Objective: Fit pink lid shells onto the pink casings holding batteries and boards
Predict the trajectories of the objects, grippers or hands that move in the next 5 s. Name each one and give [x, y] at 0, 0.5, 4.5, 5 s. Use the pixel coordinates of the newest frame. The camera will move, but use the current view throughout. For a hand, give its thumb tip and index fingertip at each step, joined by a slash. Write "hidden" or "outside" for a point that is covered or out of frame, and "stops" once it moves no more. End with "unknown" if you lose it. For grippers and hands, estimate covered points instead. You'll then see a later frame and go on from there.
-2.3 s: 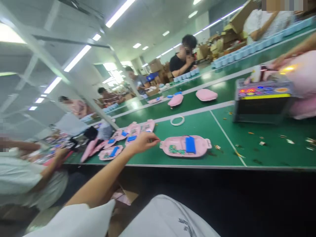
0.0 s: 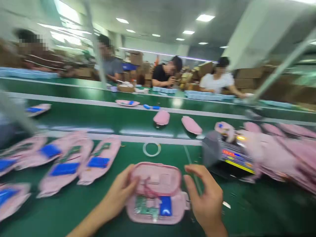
left hand: [144, 177]/[144, 173] [148, 175]/[146, 171] [151, 222]/[149, 206] [150, 199]/[146, 197]
right hand: [188, 177]/[188, 170] [244, 184]/[241, 186] unknown

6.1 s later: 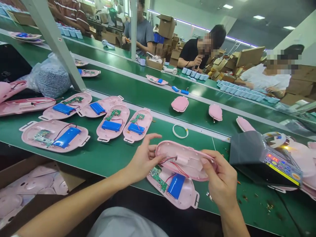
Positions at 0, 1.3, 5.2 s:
pink lid shell with wires: [186, 160] [181, 156] hidden
left hand: [166, 155]/[163, 142] [172, 153]/[165, 153] [175, 183]/[169, 180]
right hand: [203, 159]/[198, 155] [282, 187]/[272, 189] unknown

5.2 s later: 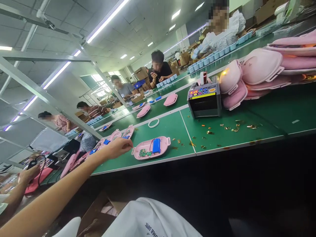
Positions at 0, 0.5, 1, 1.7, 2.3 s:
pink casing with battery and board: [151, 148] [152, 148] [146, 148] [135, 147] [135, 147]
pink lid shell with wires: hidden hidden [162, 161] [138, 134] [136, 137]
left hand: [133, 149]/[132, 150] [142, 143]/[140, 145] [137, 143]/[139, 144] [129, 139]/[127, 135] [133, 139]/[136, 136]

